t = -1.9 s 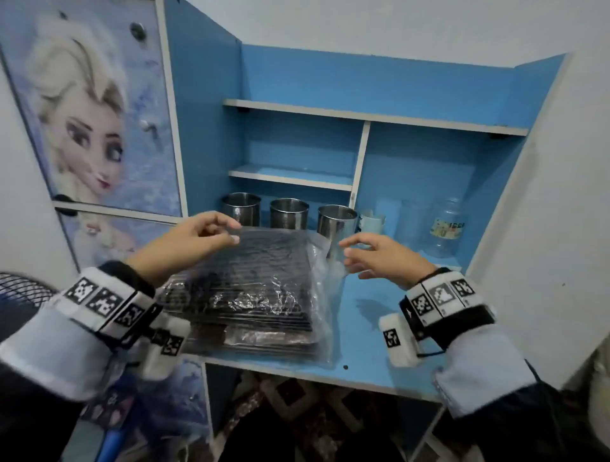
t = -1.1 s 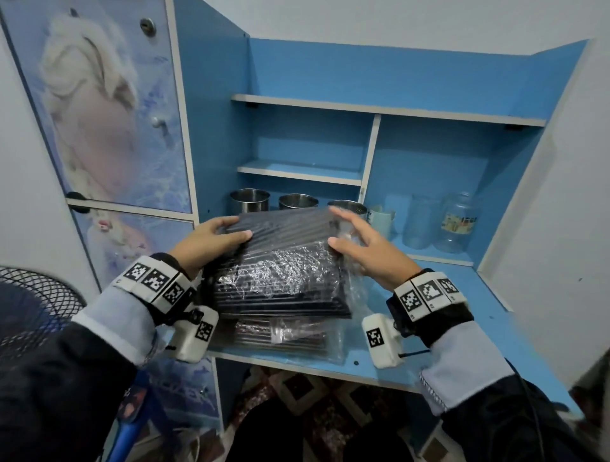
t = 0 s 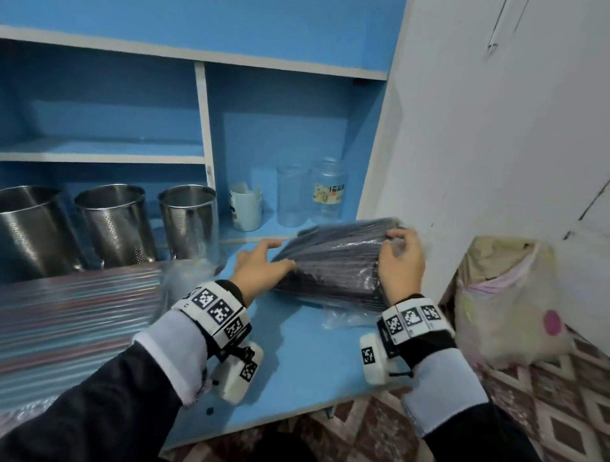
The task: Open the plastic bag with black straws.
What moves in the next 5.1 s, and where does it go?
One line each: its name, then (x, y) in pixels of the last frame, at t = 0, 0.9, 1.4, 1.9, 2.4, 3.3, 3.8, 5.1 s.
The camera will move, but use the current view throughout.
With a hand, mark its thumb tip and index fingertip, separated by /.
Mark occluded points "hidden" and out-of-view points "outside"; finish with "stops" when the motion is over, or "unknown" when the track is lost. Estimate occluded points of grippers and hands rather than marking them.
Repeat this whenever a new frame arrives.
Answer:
clear plastic bag of black straws: (335, 265) (301, 261) (303, 263) (319, 247) (308, 265) (299, 283) (304, 272) (292, 277)
left hand: (293, 260)/(282, 244) (262, 268)/(265, 267) (275, 309)/(274, 267) (267, 257)/(270, 214) (244, 263)/(247, 256) (244, 294)/(238, 276) (323, 297)/(328, 291) (302, 266)/(302, 269)
right hand: (388, 242)/(385, 234) (358, 283)/(351, 271) (370, 312)/(378, 302) (394, 273)/(391, 267) (377, 293)/(374, 268) (398, 278)/(400, 270) (404, 256)/(396, 255) (310, 266)/(303, 276)

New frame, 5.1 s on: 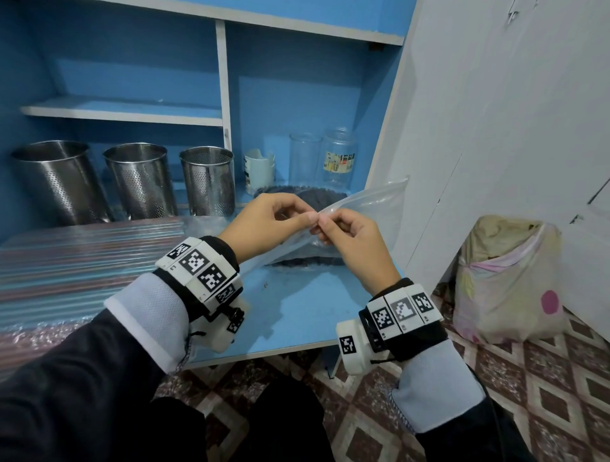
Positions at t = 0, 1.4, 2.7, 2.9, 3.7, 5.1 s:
clear plastic bag of black straws: (307, 224) (307, 231) (311, 233) (311, 233) (309, 226) (310, 238)
left hand: (316, 215)/(316, 219) (273, 228)/(289, 220) (267, 229)/(258, 216) (255, 237)/(260, 219) (282, 223)/(276, 233) (281, 234)/(279, 238)
right hand: (323, 217)/(316, 227) (348, 251)/(325, 222) (383, 254)/(362, 205) (382, 251)/(363, 202) (364, 223)/(361, 236) (349, 213)/(340, 216)

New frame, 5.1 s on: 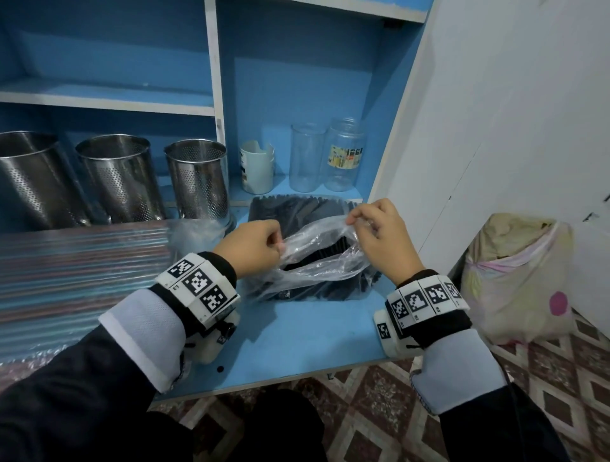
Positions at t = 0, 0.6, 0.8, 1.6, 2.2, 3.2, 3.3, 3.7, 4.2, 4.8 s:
clear plastic bag of black straws: (313, 248) (317, 252) (316, 252) (321, 256) (332, 229) (315, 212) (313, 207) (311, 194) (310, 198) (303, 214)
left hand: (280, 243)/(277, 249) (283, 240)/(294, 242) (272, 234)/(294, 243) (278, 257)/(310, 215) (280, 212)/(304, 178) (295, 219)/(277, 212) (290, 220)/(276, 203) (284, 228)/(268, 183) (292, 241)/(274, 188) (259, 212)/(258, 213)
right hand: (357, 220)/(347, 223) (357, 262)/(344, 231) (356, 264)/(345, 231) (379, 268)/(348, 222) (384, 217)/(367, 181) (370, 226)/(359, 194) (365, 216)/(357, 187) (340, 211)/(358, 176) (343, 227)/(356, 178) (357, 187)/(359, 195)

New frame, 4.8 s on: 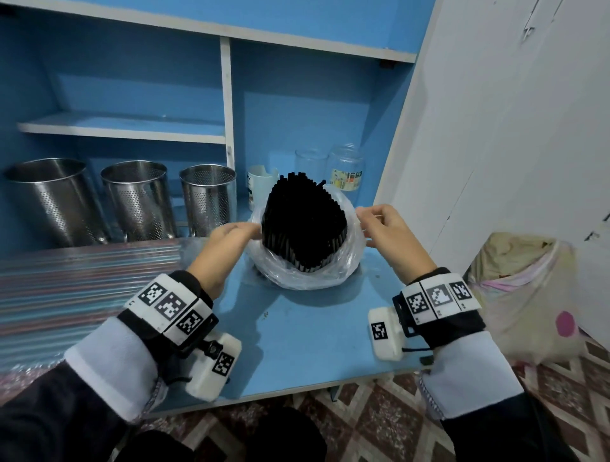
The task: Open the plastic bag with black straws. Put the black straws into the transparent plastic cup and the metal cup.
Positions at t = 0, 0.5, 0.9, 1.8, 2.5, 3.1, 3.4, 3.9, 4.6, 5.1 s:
clear plastic bag of black straws: (306, 232) (307, 251) (319, 264) (297, 284) (296, 266) (285, 262) stops
transparent plastic jar with label: (345, 176) (345, 176) (345, 176) (345, 176) (345, 176) (345, 176) (345, 176) (345, 176) (341, 176) (352, 166)
left hand: (265, 231)/(265, 232) (253, 237)/(261, 237) (248, 255)/(270, 251) (248, 252)/(257, 245) (240, 230)/(251, 230) (245, 209)/(250, 197) (277, 229)/(281, 216) (246, 191)/(249, 179) (238, 189)/(180, 173) (234, 189)/(178, 165)
right hand: (356, 208)/(358, 215) (365, 245)/(354, 235) (367, 245)/(367, 252) (348, 247)/(347, 255) (343, 214)/(330, 226) (320, 210)/(319, 197) (291, 242)/(291, 219) (319, 193)/(325, 185) (337, 154)/(368, 151) (357, 143)/(382, 136)

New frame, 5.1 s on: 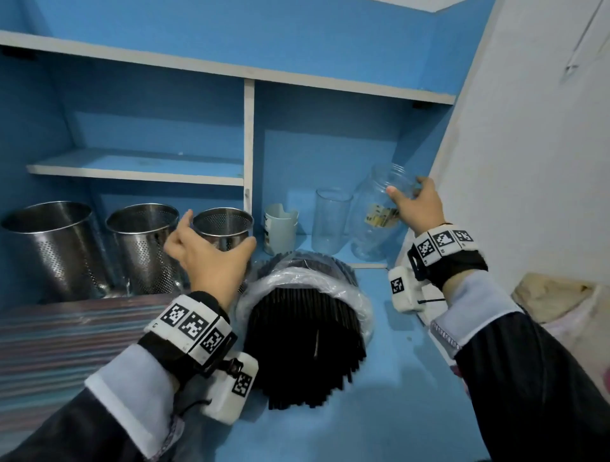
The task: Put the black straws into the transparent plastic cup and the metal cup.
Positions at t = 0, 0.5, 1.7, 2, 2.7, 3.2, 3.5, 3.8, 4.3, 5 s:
clear plastic bag of black straws: (304, 322) (308, 325) (302, 333) (287, 332) (296, 333) (295, 337) (297, 338) (301, 341) (316, 369) (316, 369)
transparent plastic jar with label: (381, 212) (428, 272) (427, 326) stops
handful of black straws: hidden hidden hidden hidden hidden hidden hidden (339, 313) (359, 323) (365, 295)
left hand: (251, 239)/(191, 213) (278, 277)/(284, 269) (272, 286)/(281, 281) (262, 290)/(279, 283) (276, 282)/(284, 275) (276, 283)/(283, 278) (277, 282)/(283, 274) (282, 285)/(285, 273) (352, 347)/(366, 301) (365, 296)/(373, 279)
right hand: (387, 187)/(414, 179) (439, 240)/(471, 218) (323, 274)/(326, 291) (290, 308)/(289, 292) (322, 328)/(317, 317) (315, 337)/(303, 313) (317, 334)/(310, 309) (342, 333)/(325, 312) (365, 351)/(344, 324) (358, 301)/(352, 285)

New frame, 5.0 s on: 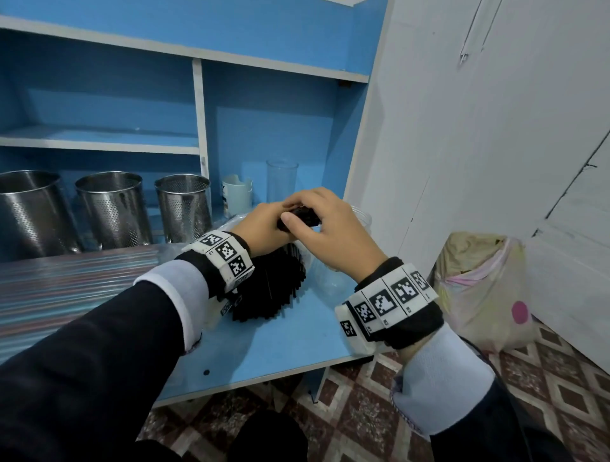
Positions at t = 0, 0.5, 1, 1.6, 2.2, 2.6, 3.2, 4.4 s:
transparent plastic jar with label: (348, 243) (348, 243) (348, 243) (348, 243) (348, 243) (348, 243) (348, 243) (351, 258)
handful of black straws: (296, 221) (266, 217) (254, 214) (283, 212) (333, 214) (326, 272) (336, 254) (342, 243)
left hand: (300, 228)/(307, 215) (286, 217)/(287, 216) (280, 211)/(285, 201) (294, 216)/(298, 220) (358, 220)/(356, 217) (348, 275)/(348, 266) (355, 275)/(356, 269) (362, 248)/(339, 206)
right hand: (286, 216)/(283, 208) (285, 254)/(285, 250) (260, 256)/(255, 256) (301, 189)/(298, 192) (331, 156)/(343, 120) (311, 225)/(306, 228) (309, 257)/(320, 236) (332, 205)/(346, 181)

